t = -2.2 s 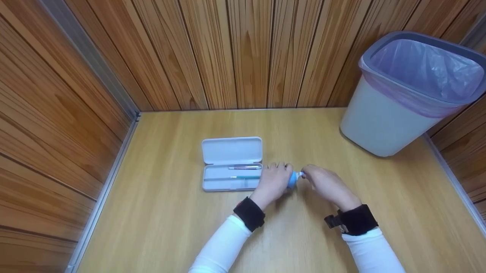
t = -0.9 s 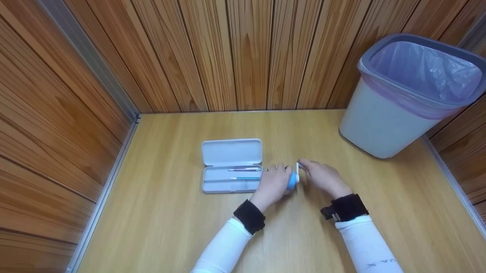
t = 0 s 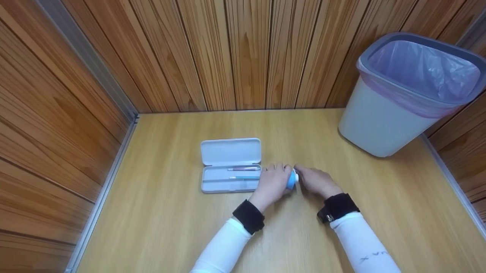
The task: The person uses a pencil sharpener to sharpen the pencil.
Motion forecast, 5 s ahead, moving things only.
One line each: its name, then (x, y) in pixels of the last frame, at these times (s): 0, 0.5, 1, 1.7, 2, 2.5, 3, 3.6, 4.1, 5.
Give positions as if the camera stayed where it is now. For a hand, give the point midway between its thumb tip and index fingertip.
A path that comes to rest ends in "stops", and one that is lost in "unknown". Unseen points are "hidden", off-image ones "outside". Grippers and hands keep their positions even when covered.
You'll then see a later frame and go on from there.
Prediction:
right hand: (300, 174) (300, 176) (302, 182) (302, 190) (302, 191) (301, 191) (301, 193) (306, 185) (305, 175) (302, 164)

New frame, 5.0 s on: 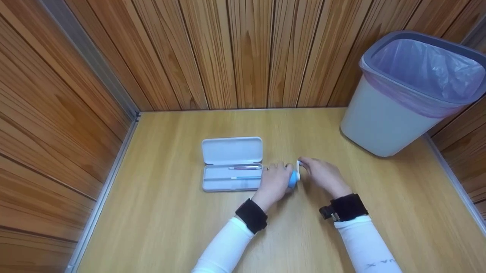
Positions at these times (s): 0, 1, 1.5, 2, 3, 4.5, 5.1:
right hand: (304, 163) (301, 169) (301, 179) (300, 184) (306, 193) (304, 163) (301, 163)

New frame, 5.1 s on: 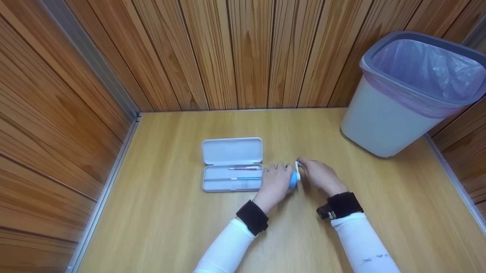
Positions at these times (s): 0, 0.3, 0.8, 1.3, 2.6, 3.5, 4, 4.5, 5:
right hand: (301, 164) (300, 169) (302, 174) (302, 180) (304, 195) (307, 177) (306, 170) (306, 167) (305, 164)

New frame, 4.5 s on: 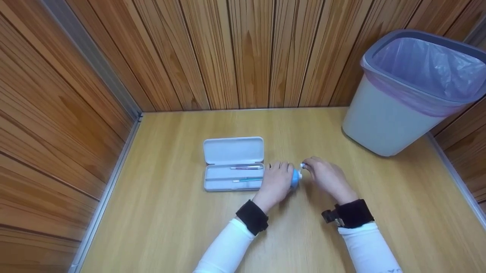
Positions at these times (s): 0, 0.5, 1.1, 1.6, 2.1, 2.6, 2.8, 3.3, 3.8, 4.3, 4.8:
right hand: (307, 167) (306, 163) (303, 170) (303, 178) (302, 186) (304, 193) (306, 194) (309, 178) (307, 170) (305, 162) (303, 168)

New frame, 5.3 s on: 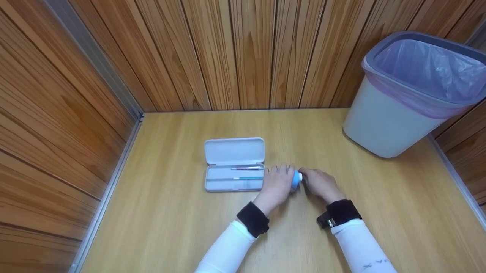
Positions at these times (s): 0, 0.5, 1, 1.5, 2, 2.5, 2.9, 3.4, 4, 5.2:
left hand: (296, 178) (297, 177) (295, 177) (295, 175) (297, 174) (301, 172) (291, 169) (275, 170) (278, 174) (277, 176)
right hand: (305, 174) (305, 181) (307, 189) (306, 191) (307, 189) (310, 183) (308, 166) (282, 174) stops

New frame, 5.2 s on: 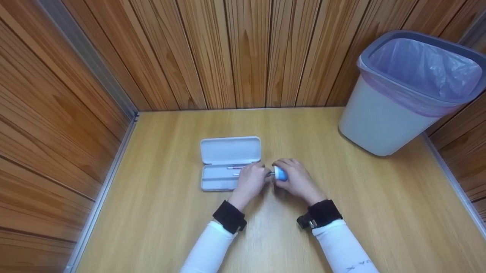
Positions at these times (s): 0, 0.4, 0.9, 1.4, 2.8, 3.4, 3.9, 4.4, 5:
teal pencil: (258, 174) (257, 174) (254, 175) hidden (223, 173) (228, 175) stops

